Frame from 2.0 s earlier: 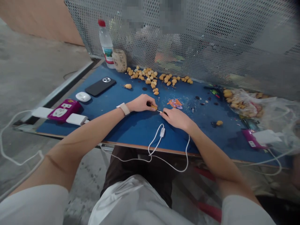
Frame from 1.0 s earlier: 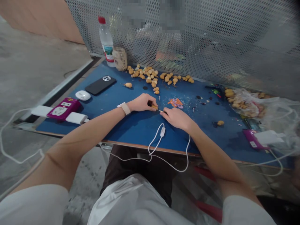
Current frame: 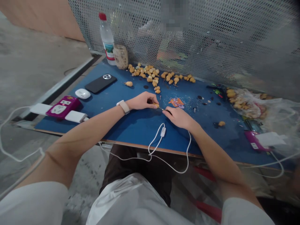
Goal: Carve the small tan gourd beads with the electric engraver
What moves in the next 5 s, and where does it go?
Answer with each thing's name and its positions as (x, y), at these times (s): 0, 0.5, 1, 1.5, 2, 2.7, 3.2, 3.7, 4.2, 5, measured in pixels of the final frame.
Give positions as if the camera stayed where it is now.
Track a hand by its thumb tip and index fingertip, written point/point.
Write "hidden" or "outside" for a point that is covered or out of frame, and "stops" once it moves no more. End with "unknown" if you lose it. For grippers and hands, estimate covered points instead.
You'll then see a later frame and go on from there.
right hand: (163, 111)/(165, 117) (164, 111)/(165, 116) (164, 112)/(165, 110) (163, 112)/(164, 109) (162, 112)/(163, 109) (163, 113)/(162, 110) (162, 112)/(161, 110) (162, 112)/(160, 109) stops

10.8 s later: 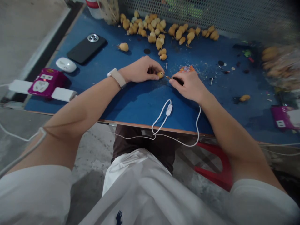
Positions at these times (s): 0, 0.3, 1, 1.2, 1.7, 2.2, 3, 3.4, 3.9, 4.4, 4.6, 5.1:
left hand: (159, 79)/(162, 77) (160, 79)/(163, 77) (159, 80)/(162, 77) (159, 80)/(162, 77) (160, 80)/(161, 77) (160, 80)/(160, 77) (161, 84)/(157, 77) (159, 83)/(156, 77) (160, 84)/(158, 78) (162, 85)/(158, 77) (162, 84)/(158, 76) (163, 82)/(161, 75)
right hand: (166, 80)/(167, 83) (166, 80)/(167, 84) (166, 80)/(166, 83) (165, 80)/(166, 83) (165, 81)/(166, 83) (165, 81)/(166, 83) (166, 83)/(168, 86) (173, 83)/(176, 82) (173, 71)/(178, 70) (149, 41)/(149, 30) (149, 35)/(148, 37) (165, 63)/(173, 66)

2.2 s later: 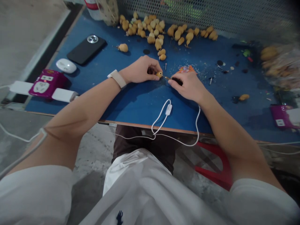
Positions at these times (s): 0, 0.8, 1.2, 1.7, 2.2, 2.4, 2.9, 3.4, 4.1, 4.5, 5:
left hand: (160, 80)/(159, 77) (161, 84)/(157, 77) (158, 83)/(155, 78) (160, 84)/(157, 78) (162, 85)/(157, 77) (161, 85)/(157, 76) (162, 82)/(161, 76) (164, 84)/(163, 79) (164, 87)/(160, 81) (163, 84)/(160, 78) (161, 80)/(160, 75)
right hand: (165, 81)/(166, 83) (165, 83)/(168, 86) (173, 83)/(175, 82) (172, 72)/(178, 70) (148, 41)/(148, 31) (148, 36)/(148, 37) (164, 63)/(172, 66) (160, 77)/(166, 75) (155, 80)/(163, 82) (182, 65)/(184, 66) (175, 72)/(183, 78)

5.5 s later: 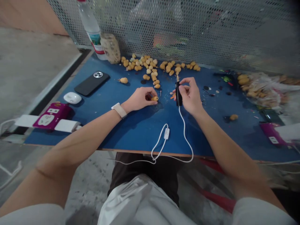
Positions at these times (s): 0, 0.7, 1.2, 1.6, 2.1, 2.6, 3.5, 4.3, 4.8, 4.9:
black electric engraver pen: (179, 92) (186, 85) (192, 86) (185, 93) (184, 97) stops
small tan gourd bead: (155, 99) (158, 80) (157, 75) stops
small tan gourd bead: (157, 86) (154, 84) (151, 82) (152, 99) (153, 100) stops
left hand: (157, 103)/(154, 99) (157, 83)/(155, 81) (151, 86)/(150, 83) (152, 103)/(152, 100) (153, 103)/(154, 100) (154, 105)/(156, 101) (155, 107)/(153, 102) stops
right hand: (174, 84)/(177, 83) (178, 84)/(184, 74) (184, 79)/(180, 78) (182, 81)/(168, 90) (167, 95)/(166, 96) (163, 99)/(165, 99) (164, 99)/(166, 100) stops

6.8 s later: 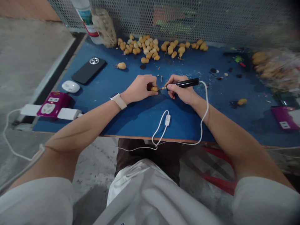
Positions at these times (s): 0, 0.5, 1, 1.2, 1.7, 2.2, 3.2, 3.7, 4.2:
left hand: (155, 94)/(151, 90) (156, 93)/(151, 90) (155, 94)/(152, 90) (155, 93)/(152, 90) (156, 93)/(152, 90) (156, 94)/(152, 90) (156, 92)/(156, 90) stops

